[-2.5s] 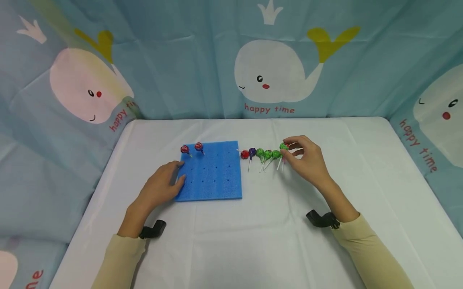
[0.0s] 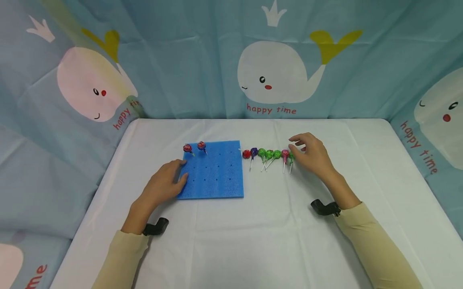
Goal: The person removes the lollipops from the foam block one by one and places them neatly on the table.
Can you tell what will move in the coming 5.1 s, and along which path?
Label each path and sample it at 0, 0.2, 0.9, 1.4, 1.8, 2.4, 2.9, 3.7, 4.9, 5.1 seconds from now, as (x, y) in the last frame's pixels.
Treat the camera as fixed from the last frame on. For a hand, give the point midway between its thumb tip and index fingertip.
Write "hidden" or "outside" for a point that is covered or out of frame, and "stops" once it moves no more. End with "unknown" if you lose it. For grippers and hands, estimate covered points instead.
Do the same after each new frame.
right hand: (287, 144) (280, 143) (248, 143) (226, 144) (219, 145) (204, 146) (194, 146) (194, 149) (196, 144) (197, 144)

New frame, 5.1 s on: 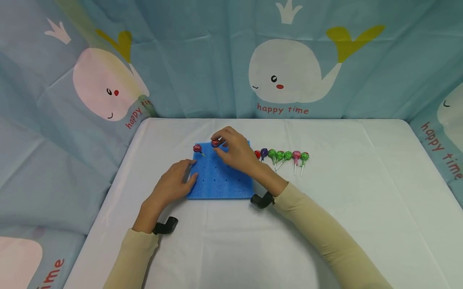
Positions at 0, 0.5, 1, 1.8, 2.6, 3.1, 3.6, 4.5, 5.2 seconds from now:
purple lollipop: (216, 144) (221, 144) (239, 145) (273, 147) (298, 151) (304, 154) (309, 155) (315, 156) (315, 157)
right hand: (207, 144) (213, 144) (232, 145) (267, 148) (293, 151) (300, 153) (305, 154) (311, 155) (310, 156)

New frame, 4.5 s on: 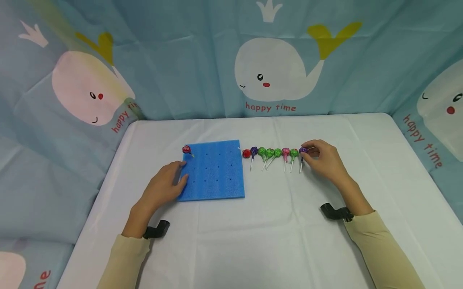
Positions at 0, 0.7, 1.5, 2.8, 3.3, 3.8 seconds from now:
right hand: (300, 151) (299, 152) (299, 153) (261, 146) (236, 147) (219, 147)

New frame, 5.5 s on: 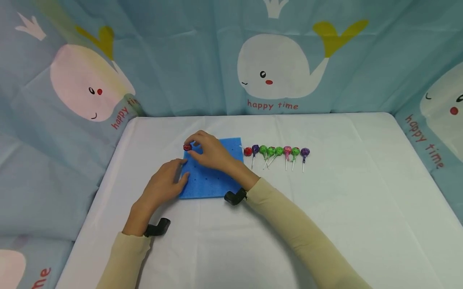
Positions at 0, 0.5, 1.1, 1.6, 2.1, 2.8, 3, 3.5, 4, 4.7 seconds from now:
red lollipop with yellow stick: (187, 147) (187, 147) (188, 147) (187, 146) (191, 145) (199, 147) (207, 145) (228, 142) (248, 142) (272, 143)
right hand: (181, 150) (179, 151) (179, 150) (178, 148) (181, 147) (190, 148) (198, 146) (221, 142) (243, 142) (268, 143)

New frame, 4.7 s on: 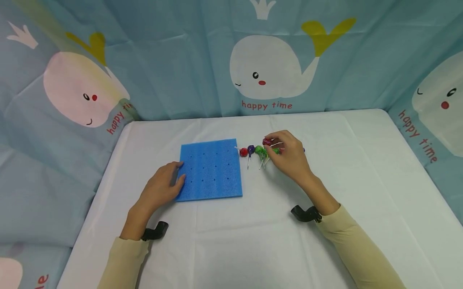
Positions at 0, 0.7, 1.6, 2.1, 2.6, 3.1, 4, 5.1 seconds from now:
red lollipop with yellow stick: (267, 143) (287, 142) (307, 144) (310, 147) stops
right hand: (262, 143) (283, 142) (304, 142) (306, 147) (304, 149) (308, 145) (312, 139) (322, 138)

